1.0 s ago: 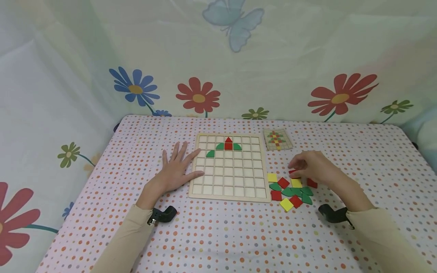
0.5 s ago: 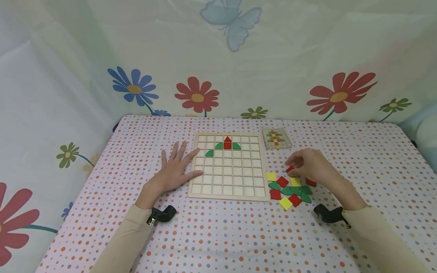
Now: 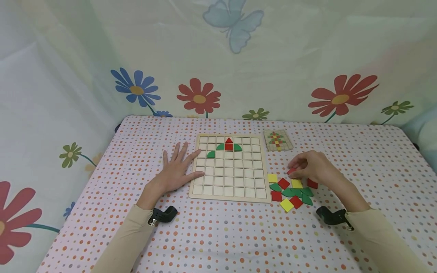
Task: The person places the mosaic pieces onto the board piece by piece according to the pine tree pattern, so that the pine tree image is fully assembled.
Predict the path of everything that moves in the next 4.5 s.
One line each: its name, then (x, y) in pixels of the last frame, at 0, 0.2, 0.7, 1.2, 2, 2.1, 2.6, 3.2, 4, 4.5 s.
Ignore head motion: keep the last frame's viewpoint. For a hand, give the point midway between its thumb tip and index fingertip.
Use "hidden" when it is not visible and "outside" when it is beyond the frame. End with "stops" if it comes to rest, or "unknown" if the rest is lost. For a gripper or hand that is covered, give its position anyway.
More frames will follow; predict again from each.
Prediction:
red square tile: (291, 171) (291, 171) (285, 167) (238, 152) (221, 155) stops
right hand: (300, 173) (300, 172) (292, 169) (246, 153) (229, 152) (229, 152) (228, 153) (227, 151) (228, 155) (256, 175)

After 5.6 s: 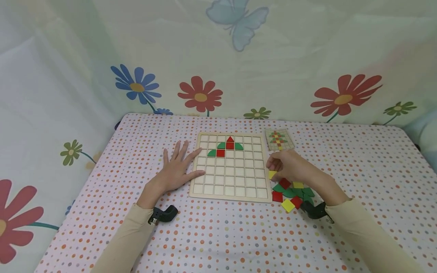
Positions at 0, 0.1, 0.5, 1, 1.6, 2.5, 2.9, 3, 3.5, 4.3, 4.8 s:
yellow square tile: (272, 175) (272, 175) (274, 174) (273, 170) (236, 152) (229, 154) stops
right hand: (279, 176) (279, 176) (280, 177) (279, 174) (244, 152) (237, 152) (236, 153) (236, 153) (238, 153) (309, 164) (316, 167)

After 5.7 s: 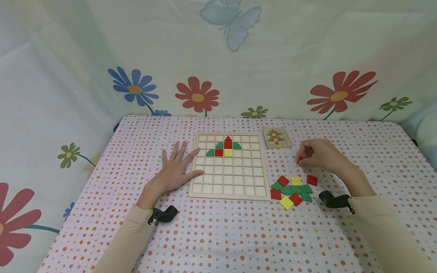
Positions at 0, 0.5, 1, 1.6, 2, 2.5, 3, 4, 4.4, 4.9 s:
red square tile: (301, 159) (247, 149) (238, 153) stops
right hand: (307, 162) (258, 150) (246, 151) (244, 151) (244, 152) (245, 153) (259, 165) (282, 190) (281, 186) (281, 185)

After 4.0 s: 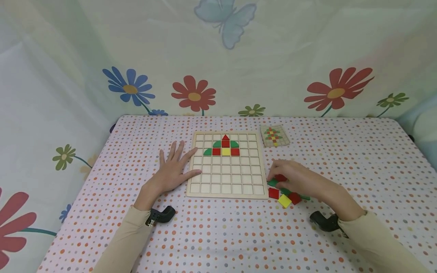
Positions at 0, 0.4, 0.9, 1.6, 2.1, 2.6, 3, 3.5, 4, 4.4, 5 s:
green curved tile: (272, 183) (272, 180) (273, 178) (261, 160) (251, 152) (248, 151) (244, 150) stops
right hand: (280, 188) (279, 184) (279, 183) (265, 165) (257, 156) (254, 152) (252, 149) (252, 150) (252, 150) (252, 150) (275, 182)

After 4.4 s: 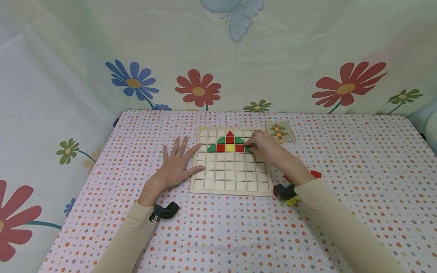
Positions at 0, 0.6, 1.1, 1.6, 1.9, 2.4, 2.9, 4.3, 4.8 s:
green curved tile: (291, 189) (291, 189) (291, 189) (287, 187) (288, 187) (286, 183) (243, 162) (221, 157) (221, 157)
right hand: (257, 147) (280, 180) (296, 194) (296, 191) (296, 191) (292, 187) (251, 163) (229, 155) (241, 162)

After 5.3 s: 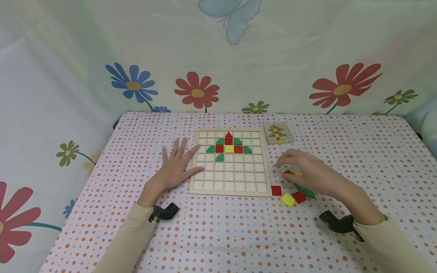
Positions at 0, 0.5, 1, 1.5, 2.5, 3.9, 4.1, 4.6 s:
red square tile: (288, 174) (288, 174) (286, 172) (287, 171) (239, 153) (229, 158) stops
right hand: (286, 175) (294, 177) (294, 175) (293, 177) (246, 160) (236, 155) stops

